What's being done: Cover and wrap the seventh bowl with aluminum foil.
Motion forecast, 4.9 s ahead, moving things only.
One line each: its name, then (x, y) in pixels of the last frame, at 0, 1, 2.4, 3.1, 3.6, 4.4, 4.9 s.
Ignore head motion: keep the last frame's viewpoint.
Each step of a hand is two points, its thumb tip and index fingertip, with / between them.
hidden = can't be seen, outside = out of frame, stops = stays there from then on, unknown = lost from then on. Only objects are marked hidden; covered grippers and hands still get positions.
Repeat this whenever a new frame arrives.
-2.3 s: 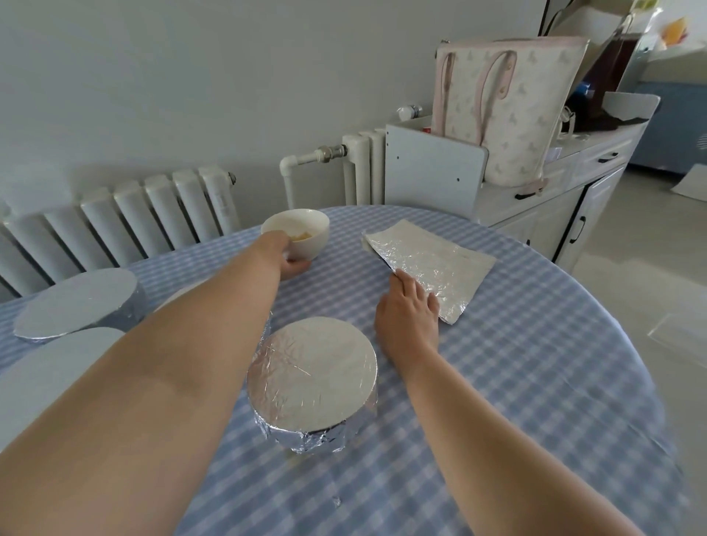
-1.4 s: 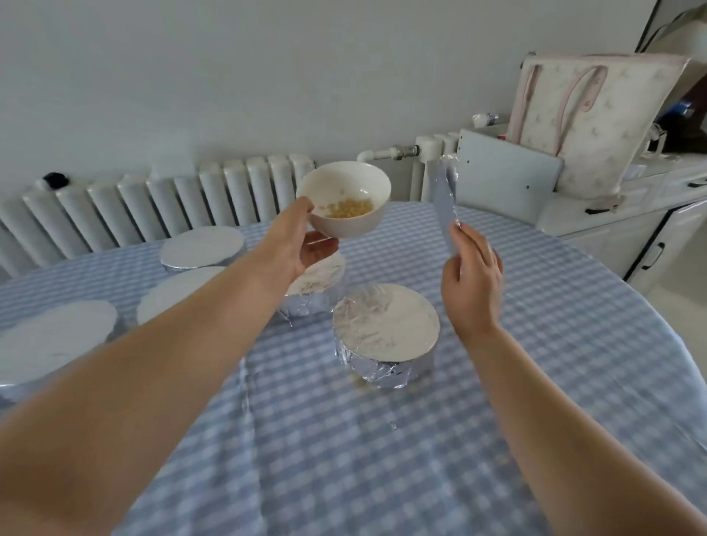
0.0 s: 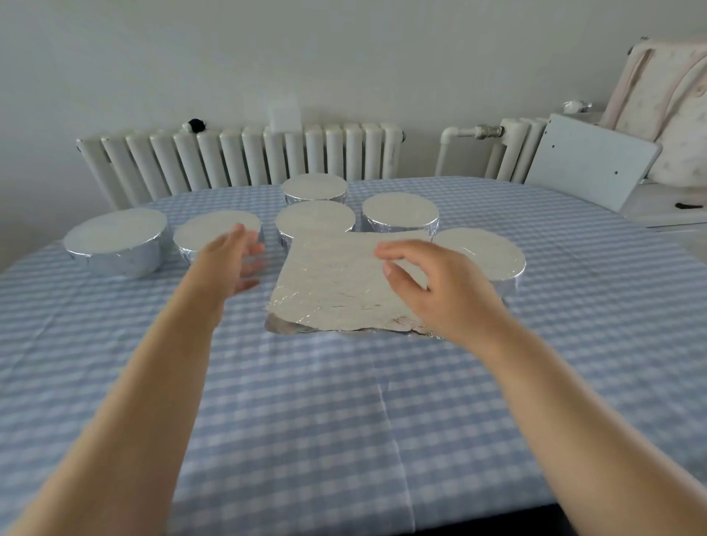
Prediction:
aluminum foil sheet: (349, 283) (352, 286) (347, 302) (353, 311) (349, 314) (349, 305) (351, 305)
left hand: (248, 223)/(267, 237) (340, 286)/(334, 252) (338, 286)/(340, 253) (372, 303)/(341, 264) (367, 305)/(344, 261) (342, 362)/(321, 270) (329, 267)/(332, 251)
right hand: (385, 260)/(375, 246) (343, 295)/(350, 252) (341, 291)/(340, 256) (362, 260)/(344, 268) (348, 325)/(348, 275) (359, 361)/(360, 264) (360, 361)/(357, 265)

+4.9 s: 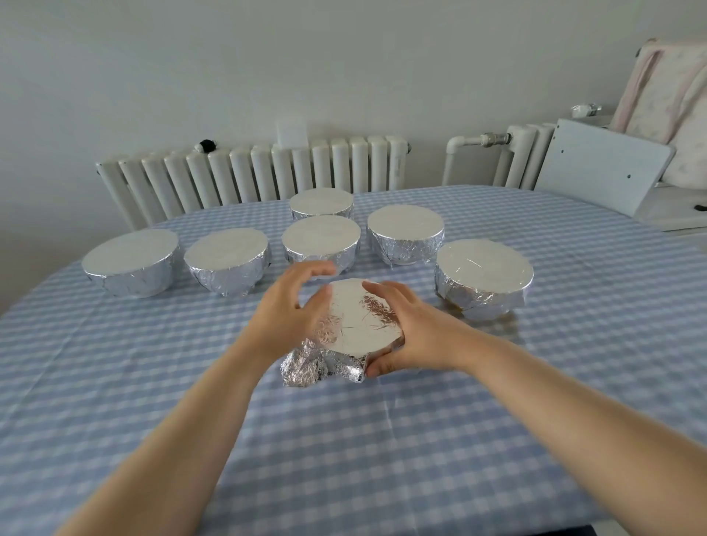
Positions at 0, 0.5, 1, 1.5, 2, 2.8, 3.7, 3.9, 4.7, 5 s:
left hand: (334, 284)/(337, 268) (374, 326)/(350, 273) (374, 327)/(352, 272) (409, 319)/(370, 269) (420, 337)/(385, 281) (415, 339)/(386, 280) (412, 329)/(378, 275) (404, 314)/(366, 270) (388, 286)/(354, 264) (390, 285)/(357, 266)
right hand: (366, 378)/(362, 281) (376, 318)/(395, 261) (386, 297)/(384, 302) (399, 292)/(399, 313) (400, 287)/(401, 314) (399, 313)/(393, 305) (402, 304)/(393, 310) (392, 297)/(385, 297) (386, 293)/(382, 285) (384, 302)/(382, 282)

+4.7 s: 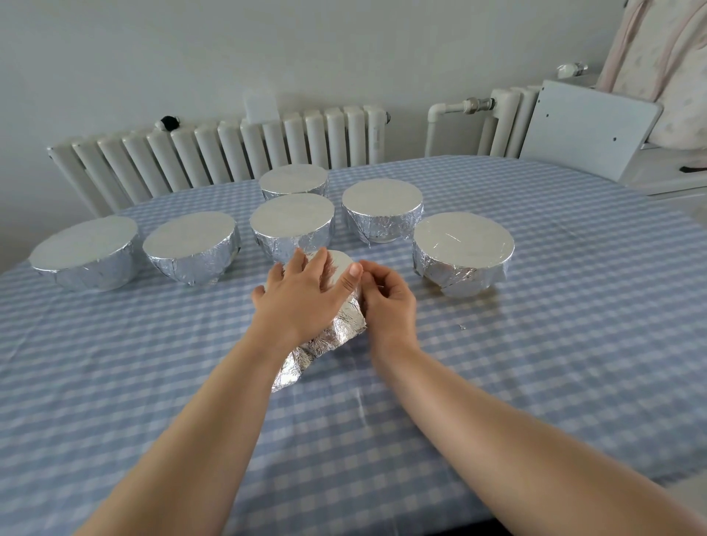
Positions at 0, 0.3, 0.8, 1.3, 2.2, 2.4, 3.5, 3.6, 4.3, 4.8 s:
left hand: (357, 268)/(325, 245) (360, 266)/(328, 247) (340, 254)/(321, 243) (345, 247)/(317, 243) (364, 285)/(335, 257) stops
right hand: (360, 274)/(355, 266) (359, 283)/(355, 263) (352, 281)/(348, 275) (339, 266)/(346, 275) (384, 283)/(374, 301) (384, 283)/(373, 305) (374, 332)/(373, 294) (377, 322)/(376, 295) (388, 323)/(383, 312) (379, 281)/(372, 293)

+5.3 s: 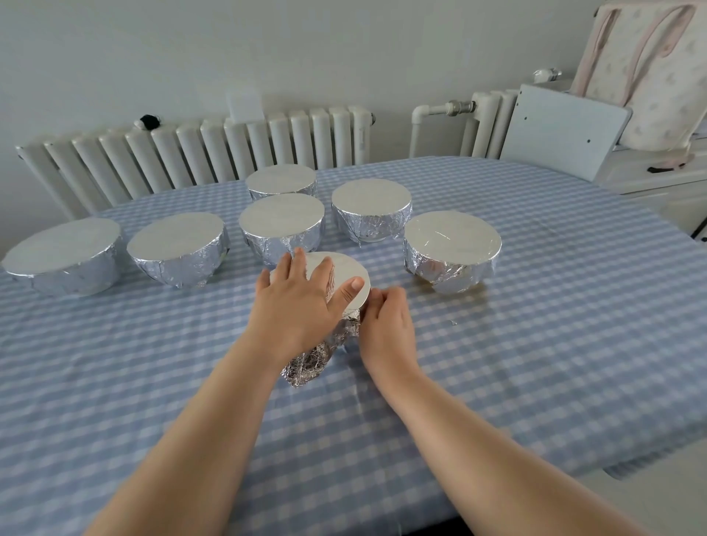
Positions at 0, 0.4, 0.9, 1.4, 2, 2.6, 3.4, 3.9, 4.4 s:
left hand: (354, 282)/(330, 261) (354, 282)/(330, 262) (357, 283)/(330, 260) (356, 284)/(331, 259) (361, 285)/(330, 257) (346, 298)/(289, 259) (345, 304)/(287, 258) stops
right hand: (376, 291)/(371, 306) (372, 304)/(369, 301) (372, 299)/(370, 294) (377, 320)/(375, 301) (354, 284)/(356, 320) (358, 268)/(359, 289) (373, 283)/(366, 302) (368, 296)/(368, 290) (376, 309)/(361, 292)

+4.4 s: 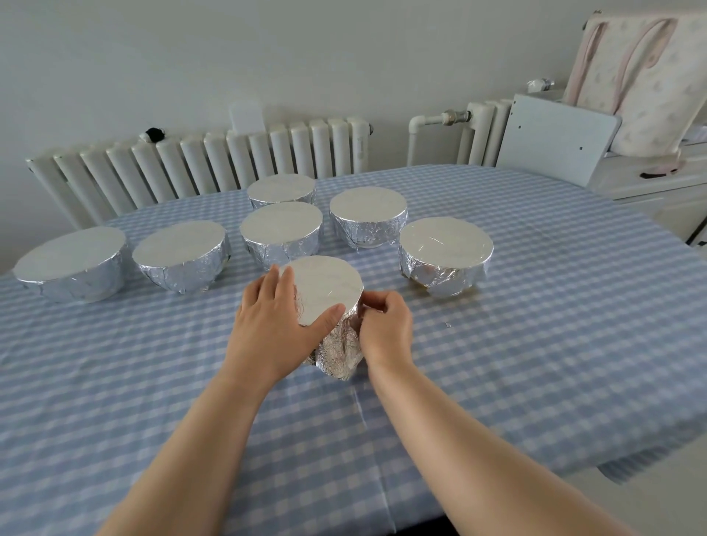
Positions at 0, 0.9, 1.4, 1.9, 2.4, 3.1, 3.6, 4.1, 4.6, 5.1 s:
left hand: (341, 308)/(288, 264) (309, 309)/(280, 276) (322, 325)/(275, 270) (323, 322)/(278, 274) (321, 321)/(278, 274) (342, 311)/(270, 279) (310, 300)/(263, 279) (311, 301)/(267, 280) stops
right hand: (372, 312)/(358, 295) (357, 276)/(355, 291) (348, 285)/(359, 304) (367, 293)/(365, 306) (353, 323)/(362, 304) (365, 266)/(353, 275) (365, 289)/(360, 292) (373, 292)/(363, 290) (361, 304)/(360, 290) (356, 307)/(360, 288)

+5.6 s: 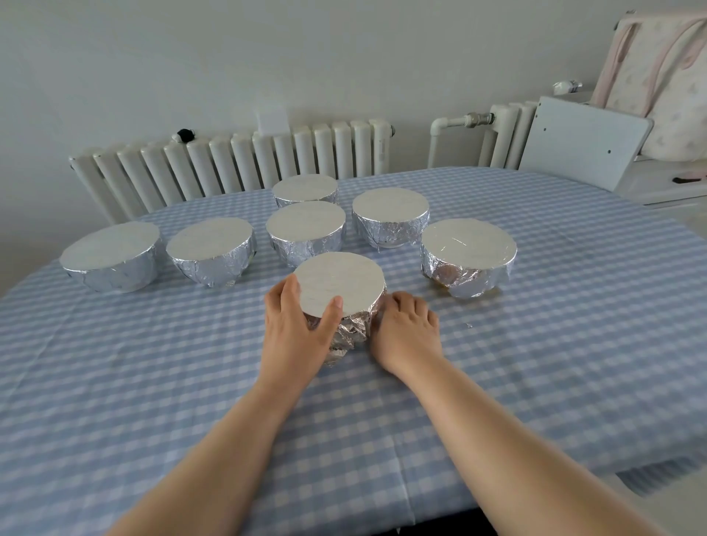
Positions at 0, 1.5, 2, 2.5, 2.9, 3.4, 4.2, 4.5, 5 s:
white ceramic bowl: (339, 298) (348, 295) (348, 294) (347, 294) (348, 294) (337, 294) (337, 293) (336, 289) (328, 285)
aluminum foil sheet: (339, 290) (348, 286) (348, 285) (347, 286) (348, 286) (337, 287) (337, 285) (336, 281) (328, 277)
left hand: (337, 300)/(298, 272) (355, 294)/(307, 253) (358, 294)/(306, 252) (358, 295)/(307, 254) (361, 295)/(307, 253) (313, 273)/(299, 257) (349, 309)/(307, 258) (356, 303)/(299, 257) (342, 289)/(300, 273)
right hand: (378, 322)/(386, 296) (375, 289)/(383, 295) (397, 288)/(391, 297) (394, 291)/(386, 284) (403, 294)/(403, 279) (366, 267)/(371, 286) (378, 278)/(375, 294) (386, 266)/(378, 284) (371, 264)/(368, 272)

